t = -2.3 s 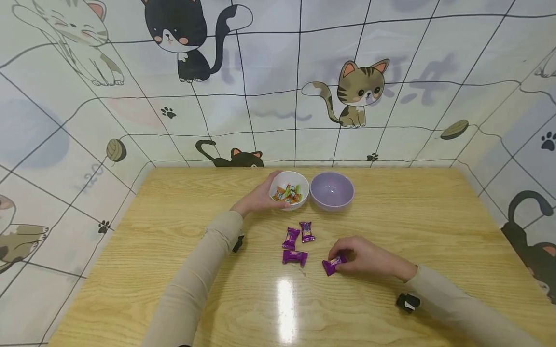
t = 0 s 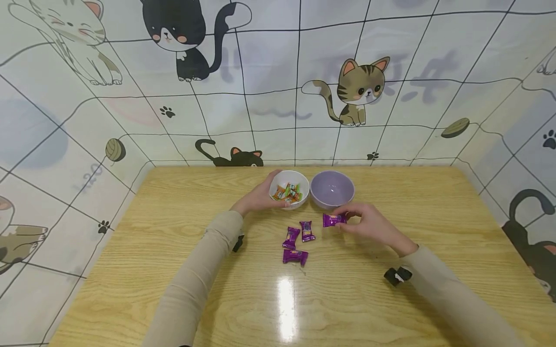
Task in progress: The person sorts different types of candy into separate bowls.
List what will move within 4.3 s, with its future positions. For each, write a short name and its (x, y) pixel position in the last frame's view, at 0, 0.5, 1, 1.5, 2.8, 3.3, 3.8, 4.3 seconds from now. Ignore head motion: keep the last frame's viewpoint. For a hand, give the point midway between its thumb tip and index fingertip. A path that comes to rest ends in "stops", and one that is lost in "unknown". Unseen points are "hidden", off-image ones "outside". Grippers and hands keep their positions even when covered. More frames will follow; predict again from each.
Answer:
purple wrapped candy: (334, 220) (333, 205) (334, 190) (327, 192) stops
right hand: (338, 222) (338, 208) (339, 192) (341, 184) (327, 206) (319, 217) (313, 224) (309, 227)

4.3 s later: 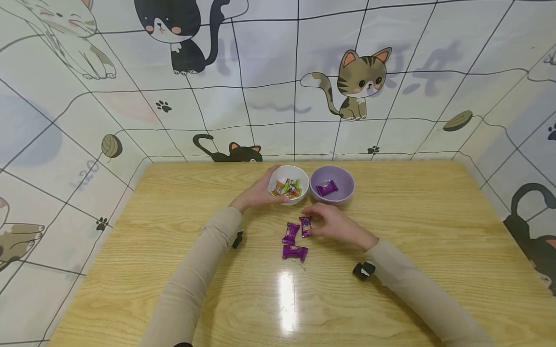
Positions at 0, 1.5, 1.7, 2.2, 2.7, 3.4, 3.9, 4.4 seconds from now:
purple wrapped candy: (306, 227) (306, 225) (307, 223) (313, 218) (325, 205) (336, 189) (334, 194) (334, 194)
right hand: (309, 224) (306, 229) (307, 227) (315, 221) (326, 208) (338, 188) (339, 195) (325, 212)

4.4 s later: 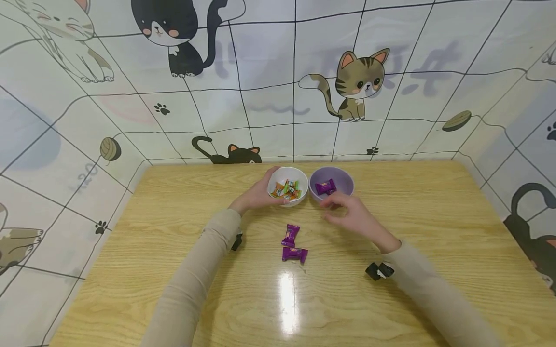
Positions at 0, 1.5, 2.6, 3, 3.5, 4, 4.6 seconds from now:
purple wrapped candy: (295, 254) (295, 254) (294, 251) (295, 247) (303, 234) (313, 217) (329, 201)
right hand: (324, 213) (299, 253) (299, 253) (300, 249) (307, 236) (319, 218) (336, 203)

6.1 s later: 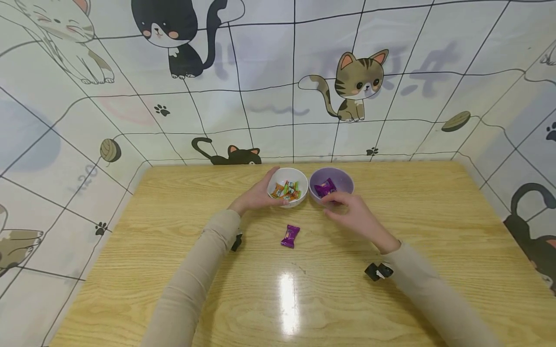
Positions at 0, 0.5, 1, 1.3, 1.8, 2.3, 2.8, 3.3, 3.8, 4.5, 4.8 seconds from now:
purple wrapped candy: (290, 235) (290, 235) (290, 235) (290, 235) (290, 235) (290, 236) (289, 236) (290, 233) (299, 227) (310, 213) (316, 204)
right hand: (326, 208) (307, 225) (292, 237) (290, 241) (293, 240) (293, 237) (292, 238) (293, 236) (302, 230) (313, 216) (319, 206)

